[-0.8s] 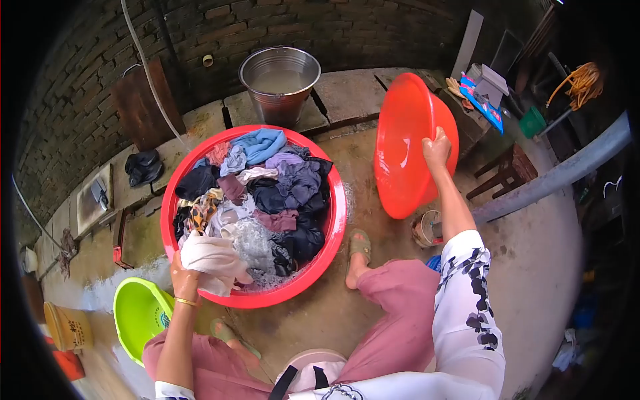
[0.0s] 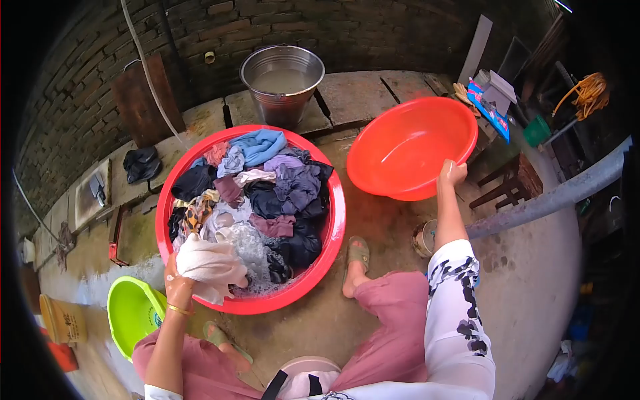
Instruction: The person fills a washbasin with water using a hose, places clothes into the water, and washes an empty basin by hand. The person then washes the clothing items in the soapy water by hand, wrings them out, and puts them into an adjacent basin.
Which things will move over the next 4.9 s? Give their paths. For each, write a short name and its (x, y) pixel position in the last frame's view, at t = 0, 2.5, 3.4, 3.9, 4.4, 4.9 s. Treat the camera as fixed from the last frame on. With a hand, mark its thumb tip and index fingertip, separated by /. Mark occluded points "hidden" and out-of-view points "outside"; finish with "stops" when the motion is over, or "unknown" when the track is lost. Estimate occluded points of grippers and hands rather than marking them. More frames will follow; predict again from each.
small orange-red plastic basin: (412, 148) (392, 171) stops
plain white garment: (210, 265) (235, 254) (248, 234) (229, 218) (249, 246) (279, 182)
left hand: (198, 267)/(189, 255) (218, 265)/(225, 245) (171, 244)/(189, 228) (153, 227)/(174, 217) (208, 274)/(202, 262) (192, 239)/(196, 228)
right hand: (448, 162)/(452, 166) (205, 215)/(200, 205) (204, 257)/(198, 225) (187, 256)/(190, 237) (203, 253)/(192, 257) (297, 152)/(291, 147)

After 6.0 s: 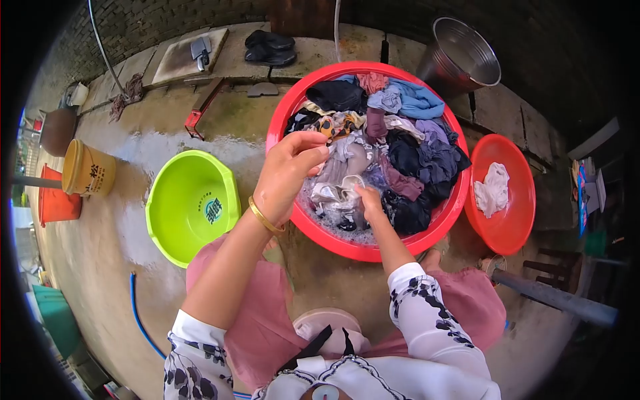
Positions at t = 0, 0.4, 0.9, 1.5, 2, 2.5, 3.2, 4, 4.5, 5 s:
white dotted garment: (340, 193) (370, 223) (359, 202) (361, 215) outside (494, 375) (358, 204) (366, 214) (418, 383) (404, 287)
left hand: (322, 150)/(323, 142) (343, 195)/(332, 184) (339, 203)/(337, 201) (300, 194)/(299, 190) outside unknown
right hand: (354, 185)/(352, 188) (403, 206)/(394, 203) (363, 205)/(370, 209) (407, 218)/(409, 223) (626, 205)/(617, 208) unknown

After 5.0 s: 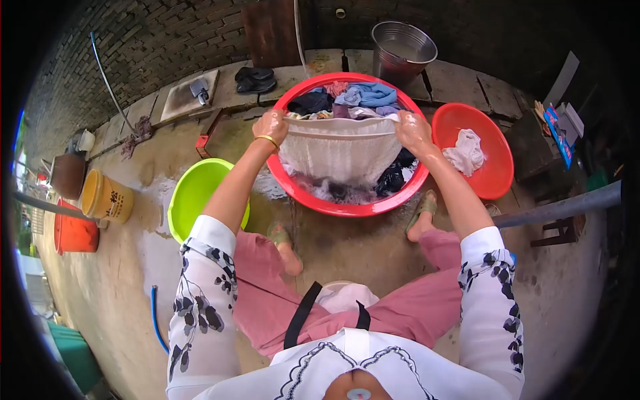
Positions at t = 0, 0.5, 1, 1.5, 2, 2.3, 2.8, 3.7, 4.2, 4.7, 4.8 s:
white dotted garment: (340, 148) (330, 183) (324, 169) (329, 146) (331, 144) (322, 167) (344, 92) (330, 190) (320, 163) (310, 151) (314, 154)
left hand: (281, 120)/(282, 118) (319, 183)/(321, 175) (302, 171)/(306, 171) (279, 143)/(287, 141) (319, 149)/(311, 143) (338, 201)/(336, 185) (286, 116)/(312, 100) (334, 176)/(341, 176) (295, 153)/(312, 142) (306, 140)/(315, 136) (310, 144)/(315, 139)
right hand: (398, 122)/(401, 122) (343, 180)/(342, 172) (348, 171)/(344, 165) (387, 144)/(374, 133) (350, 141)/(342, 143) (340, 160)/(341, 157) (421, 28)/(406, 27) (335, 186)/(342, 180) (345, 171)/(330, 150) (300, 146)/(300, 133) (309, 138)/(310, 127)

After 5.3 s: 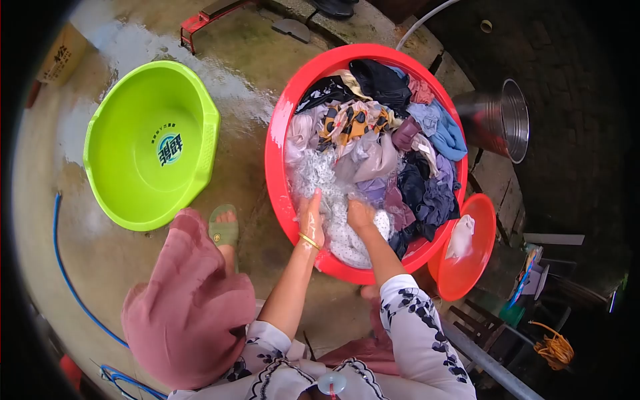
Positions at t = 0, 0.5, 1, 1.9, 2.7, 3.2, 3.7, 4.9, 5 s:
white dotted garment: (338, 215) (361, 236) (369, 211) (390, 214) (337, 200) (381, 229) (411, 265) (402, 257) (404, 257)
left hand: (316, 191)/(308, 188) (332, 186)/(341, 177) (365, 200)/(368, 202) (367, 252)/(382, 257) (342, 234)/(328, 225) (348, 232)/(367, 231) (402, 268)/(416, 266) (401, 260)/(399, 244) (399, 260)/(394, 244)
right hand: (351, 209)/(349, 200) (371, 300)/(378, 273) (379, 207)/(390, 201) (423, 241)/(426, 208) (335, 212)/(345, 198) (396, 250)/(389, 236) (458, 283)/(450, 270) (407, 263)/(405, 217) (410, 281)/(407, 223)

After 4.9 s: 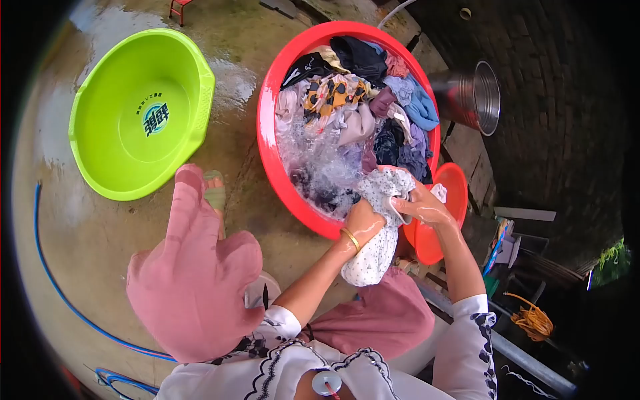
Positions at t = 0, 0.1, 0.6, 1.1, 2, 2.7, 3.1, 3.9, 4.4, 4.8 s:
white dotted garment: (378, 222) (381, 221) (395, 215) (392, 198) (305, 142) (462, 177) (427, 204) stops
orange and black floral garment: (335, 95) (335, 95) (335, 95) (335, 95) (335, 95) (335, 95) (335, 95) (337, 94) (399, 116) (365, 127)
left hand: (384, 211)/(381, 198) (383, 210)/(376, 197) (369, 184)/(368, 173) (396, 172)/(398, 165) (399, 287)/(415, 285) (395, 205)/(429, 193) (339, 186)/(356, 173) (342, 90)/(339, 86) (448, 134)/(450, 120) (449, 170)/(448, 140)
right hand: (392, 206)/(388, 168) (399, 219)/(391, 171) (410, 219)/(420, 196) (446, 237)/(458, 227) (414, 218)/(420, 203) (493, 251)/(505, 252) (460, 238)/(465, 228) (326, 157)/(323, 151) (377, 155)/(380, 138) (344, 146)/(357, 127)

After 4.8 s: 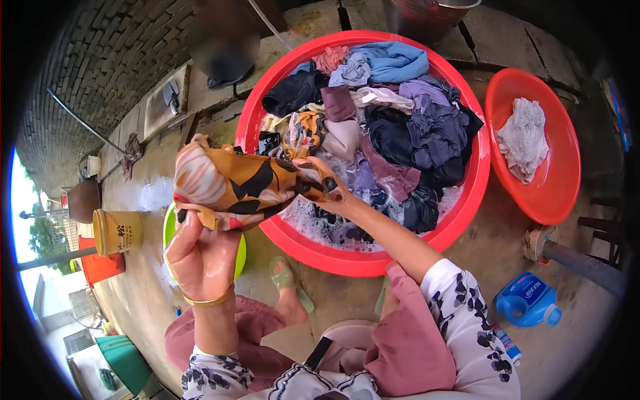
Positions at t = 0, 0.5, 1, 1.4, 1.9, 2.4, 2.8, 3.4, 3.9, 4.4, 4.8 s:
orange and black floral garment: (255, 182) (328, 185) (334, 190) (323, 207) (336, 199) (335, 200) (340, 198) (353, 207) (327, 205) (322, 212) (296, 260)
left hand: (182, 219)/(191, 179) (262, 196)/(259, 190) (310, 201)/(318, 206) (310, 207)/(321, 204) (313, 204)/(316, 202) (328, 176)/(313, 177) (271, 182)/(281, 176) (347, 188)/(335, 187) (299, 200)/(297, 177) (303, 248)/(306, 233) (218, 258)/(220, 238)
right hand: (304, 190)/(302, 163) (371, 182)/(368, 173) (346, 210)/(348, 200) (301, 268)/(297, 251) (367, 205)/(373, 204) (359, 184)/(365, 178) (416, 199)/(421, 201) (397, 219)/(403, 203) (347, 214)/(351, 203) (368, 215)/(363, 209) (382, 221)/(373, 216)

